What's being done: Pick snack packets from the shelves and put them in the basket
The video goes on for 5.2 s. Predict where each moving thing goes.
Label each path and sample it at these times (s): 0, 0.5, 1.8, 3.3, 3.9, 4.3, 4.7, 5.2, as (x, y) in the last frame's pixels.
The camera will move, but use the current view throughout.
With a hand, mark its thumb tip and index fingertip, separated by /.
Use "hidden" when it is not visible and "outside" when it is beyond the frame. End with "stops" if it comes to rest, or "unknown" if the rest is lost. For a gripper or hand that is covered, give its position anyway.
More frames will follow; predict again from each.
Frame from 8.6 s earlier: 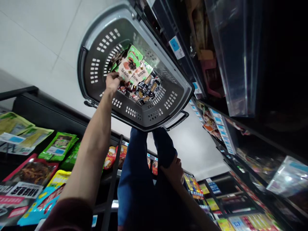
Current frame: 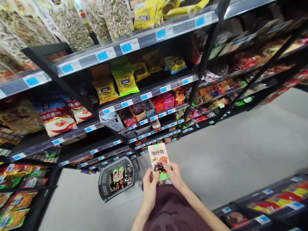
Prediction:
left hand: (159, 171)/(159, 174) (159, 172)/(157, 178) (158, 174)/(158, 183) (158, 174)/(156, 183) (160, 177)/(162, 174) (160, 178)/(164, 170) (154, 171)/(150, 168) (161, 178)/(156, 168)
right hand: (163, 163)/(163, 171) (164, 165)/(166, 174) (163, 164)/(166, 174) (164, 165)/(167, 174) (167, 161)/(168, 169) (163, 166)/(160, 170) (163, 165)/(163, 177) (161, 167)/(157, 171)

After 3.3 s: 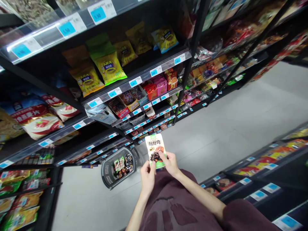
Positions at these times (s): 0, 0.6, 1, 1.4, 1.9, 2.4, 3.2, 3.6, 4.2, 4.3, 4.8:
left hand: (154, 162)/(154, 171) (157, 164)/(158, 162) (156, 165)/(159, 158) (150, 160)/(146, 158) (158, 165)/(152, 156) (158, 164)/(152, 155) (160, 161)/(156, 155) (150, 159)/(152, 156) (148, 159)/(150, 156) (147, 159)/(149, 156) (148, 156)/(151, 154)
right hand: (160, 152)/(163, 161) (162, 148)/(164, 156) (158, 154)/(156, 158) (158, 153)/(159, 164) (156, 155)/(153, 159) (155, 154)/(154, 159) (157, 158)/(154, 155) (156, 159)/(153, 156) (155, 157)/(152, 156) (156, 156)/(154, 157) (159, 152)/(158, 155)

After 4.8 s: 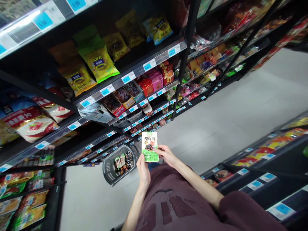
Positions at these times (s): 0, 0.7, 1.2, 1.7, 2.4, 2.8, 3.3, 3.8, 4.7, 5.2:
white and green snack packet: (150, 146) (152, 145) (151, 146) (151, 146) (151, 148) (151, 146) (152, 145) (152, 141) (189, 109) (200, 90)
left hand: (143, 154)/(148, 152) (146, 154)/(150, 154) (147, 155)/(148, 153) (147, 155)/(147, 152) (147, 156)/(149, 154) (147, 154)/(149, 153) (147, 153)/(149, 152) (149, 150)/(150, 149) (185, 109)/(185, 115) (196, 89)/(200, 95)
right hand: (154, 150)/(154, 152) (157, 148)/(158, 153) (156, 148)/(158, 152) (156, 149)/(157, 152) (156, 149)/(157, 153) (156, 148)/(156, 151) (157, 146)/(156, 149) (156, 146)/(152, 143) (190, 113)/(187, 115) (201, 95)/(199, 100)

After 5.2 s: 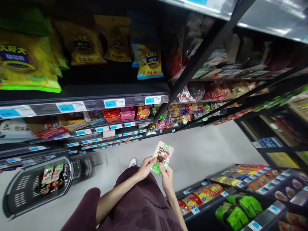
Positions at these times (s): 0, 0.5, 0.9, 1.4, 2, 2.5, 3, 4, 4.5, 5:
white and green snack packet: (161, 158) (165, 150) (169, 148) (165, 151) (160, 148) (162, 154) (162, 152) (160, 149) (160, 150) (162, 151)
left hand: (157, 158)/(159, 163) (163, 153)/(165, 157) (168, 151)/(169, 156) (165, 157)/(166, 156) (159, 155)/(159, 151) (161, 160)/(162, 157) (160, 158)/(161, 156) (157, 151)/(158, 154) (156, 153)/(155, 156) (159, 154)/(155, 158)
right hand: (160, 164)/(157, 167) (168, 155)/(165, 158) (172, 153)/(168, 152) (167, 157)/(164, 157) (162, 155)/(160, 153) (163, 160)/(161, 158) (163, 158)/(160, 157) (162, 154)/(159, 153) (163, 155)/(159, 156) (164, 157)/(163, 160)

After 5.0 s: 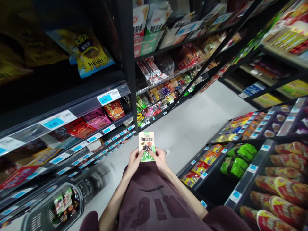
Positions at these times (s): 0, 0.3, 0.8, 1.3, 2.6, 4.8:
white and green snack packet: (147, 146) (147, 147) (141, 149) (142, 151) hidden hidden
left hand: (144, 151)/(142, 156) (142, 149)/(141, 145) (140, 148)/(139, 145) (139, 147)/(139, 145) (125, 138)/(126, 134) (135, 138)/(136, 134)
right hand: (150, 152)/(151, 155) (148, 153)/(150, 157) (147, 154)/(147, 150) (148, 152)/(148, 150) (158, 155)/(155, 154) (168, 158)/(164, 157)

